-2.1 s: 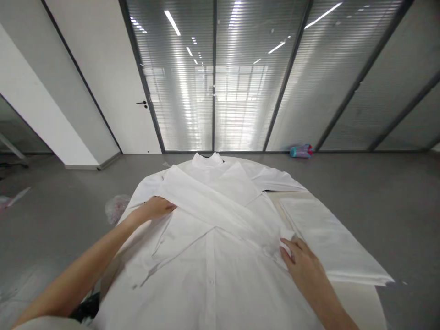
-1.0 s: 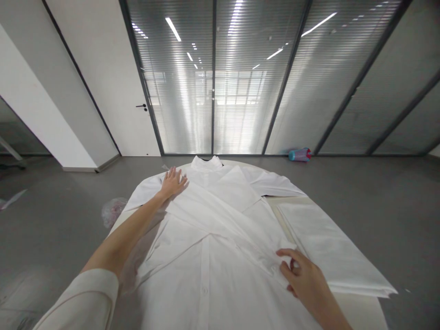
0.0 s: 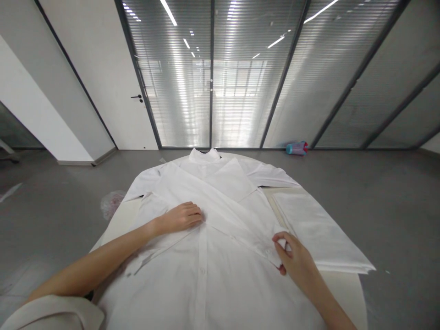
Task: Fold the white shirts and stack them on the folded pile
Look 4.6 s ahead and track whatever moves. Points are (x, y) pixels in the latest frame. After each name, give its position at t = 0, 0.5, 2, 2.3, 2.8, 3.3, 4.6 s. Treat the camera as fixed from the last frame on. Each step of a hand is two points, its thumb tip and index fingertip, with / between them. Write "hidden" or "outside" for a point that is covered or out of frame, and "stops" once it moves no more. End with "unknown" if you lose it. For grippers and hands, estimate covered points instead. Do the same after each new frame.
left hand: (201, 220)/(203, 222) (189, 235)/(196, 228) (247, 245)/(251, 217) (226, 211)/(227, 192) (209, 164)/(206, 160) (195, 162)/(197, 159) (199, 170)/(204, 165)
right hand: (275, 241)/(274, 242) (274, 243)/(272, 240) (244, 244)/(247, 221) (249, 251)/(252, 225) (249, 249)/(251, 224) (249, 249)/(251, 225) (205, 170)/(210, 164)

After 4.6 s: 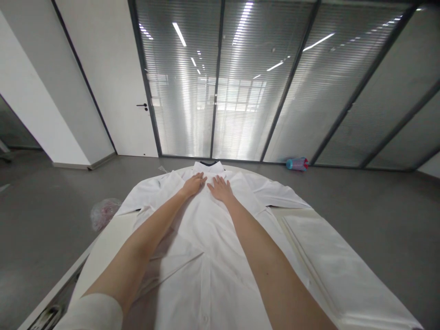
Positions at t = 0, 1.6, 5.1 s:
white long-sleeved button-up shirt: (208, 246) (210, 261) (197, 255)
left hand: (202, 183)/(207, 178) outside unknown

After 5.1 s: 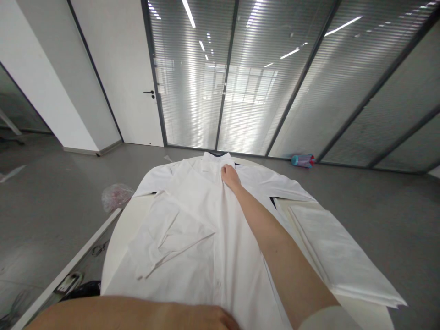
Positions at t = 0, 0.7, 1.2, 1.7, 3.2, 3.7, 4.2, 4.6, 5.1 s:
right hand: (222, 169)/(222, 169) (213, 172)/(218, 166) (219, 173)/(220, 167) (208, 181)/(215, 172) (241, 283)/(235, 246) outside/(236, 277) outside/(235, 282) unknown

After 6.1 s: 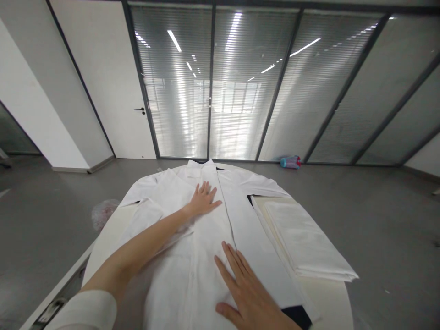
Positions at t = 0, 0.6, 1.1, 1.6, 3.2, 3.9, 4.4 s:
white long-sleeved button-up shirt: (191, 237) (191, 237) (191, 237) (191, 237) (187, 246) stops
left hand: (222, 204)/(218, 190) (221, 201)/(215, 189) (225, 184)/(219, 176) (224, 179)/(218, 172) (156, 193)/(152, 194) (160, 192)/(157, 189) unknown
right hand: (218, 307)/(214, 261) (224, 289)/(218, 257) (221, 298)/(218, 257) (220, 302)/(218, 255) outside (70, 319)/(71, 322) (113, 318)/(129, 320)

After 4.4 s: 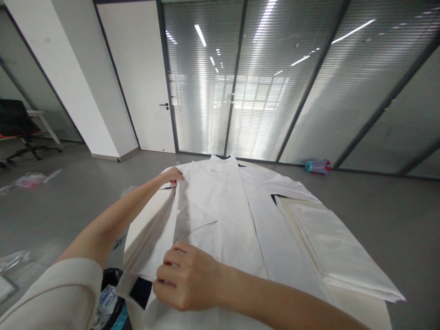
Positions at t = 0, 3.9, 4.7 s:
white long-sleeved button-up shirt: (213, 234) (223, 225) (223, 227)
right hand: (158, 279)/(170, 284) (207, 305)/(209, 294) (209, 294)/(203, 249)

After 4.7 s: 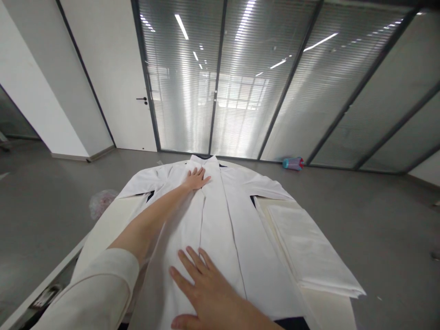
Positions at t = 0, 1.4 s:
right hand: outside/(171, 270) outside/(140, 323)

